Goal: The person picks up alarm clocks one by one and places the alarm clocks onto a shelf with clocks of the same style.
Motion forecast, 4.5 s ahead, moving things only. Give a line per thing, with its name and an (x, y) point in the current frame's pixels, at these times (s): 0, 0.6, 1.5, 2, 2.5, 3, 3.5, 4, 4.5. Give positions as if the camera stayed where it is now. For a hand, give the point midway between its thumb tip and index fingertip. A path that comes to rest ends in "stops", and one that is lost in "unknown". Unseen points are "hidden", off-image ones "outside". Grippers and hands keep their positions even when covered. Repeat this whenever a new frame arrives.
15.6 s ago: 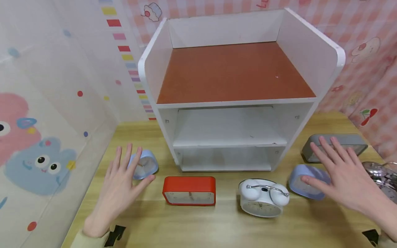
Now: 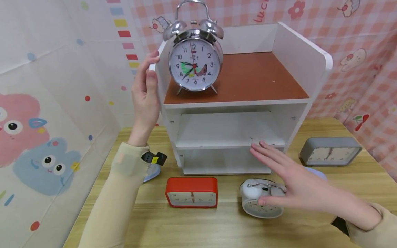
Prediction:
white twin-bell alarm clock: (263, 198) (263, 198) (262, 199) (262, 199) (262, 199) (262, 199) (263, 198) (271, 180) (280, 154)
right hand: (250, 173) (249, 184) (247, 188) (247, 188) (248, 188) (247, 188) (249, 186) (260, 172) (274, 149)

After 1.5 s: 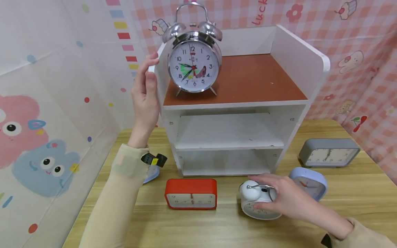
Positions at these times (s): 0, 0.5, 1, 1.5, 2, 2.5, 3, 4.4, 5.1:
white twin-bell alarm clock: (261, 200) (261, 200) (261, 200) (261, 200) (262, 199) (270, 181) (279, 155) (293, 62) hidden
right hand: (246, 189) (246, 189) (247, 189) (246, 189) (248, 187) (259, 173) (273, 150) (295, 48) unknown

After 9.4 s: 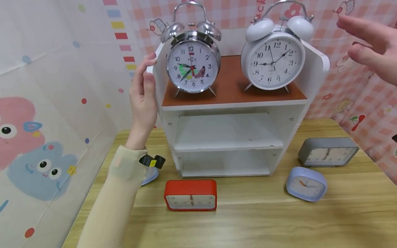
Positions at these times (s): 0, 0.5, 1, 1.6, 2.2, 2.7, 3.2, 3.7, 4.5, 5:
gray rectangular alarm clock: (329, 152) (329, 152) (329, 152) (329, 152) (329, 152) (327, 151) (326, 152) (326, 154) (329, 151) (334, 146)
right hand: (335, 39) (333, 72) (319, 112) (320, 132) (321, 142) (318, 144) (318, 145) (320, 147) (323, 145) (331, 139)

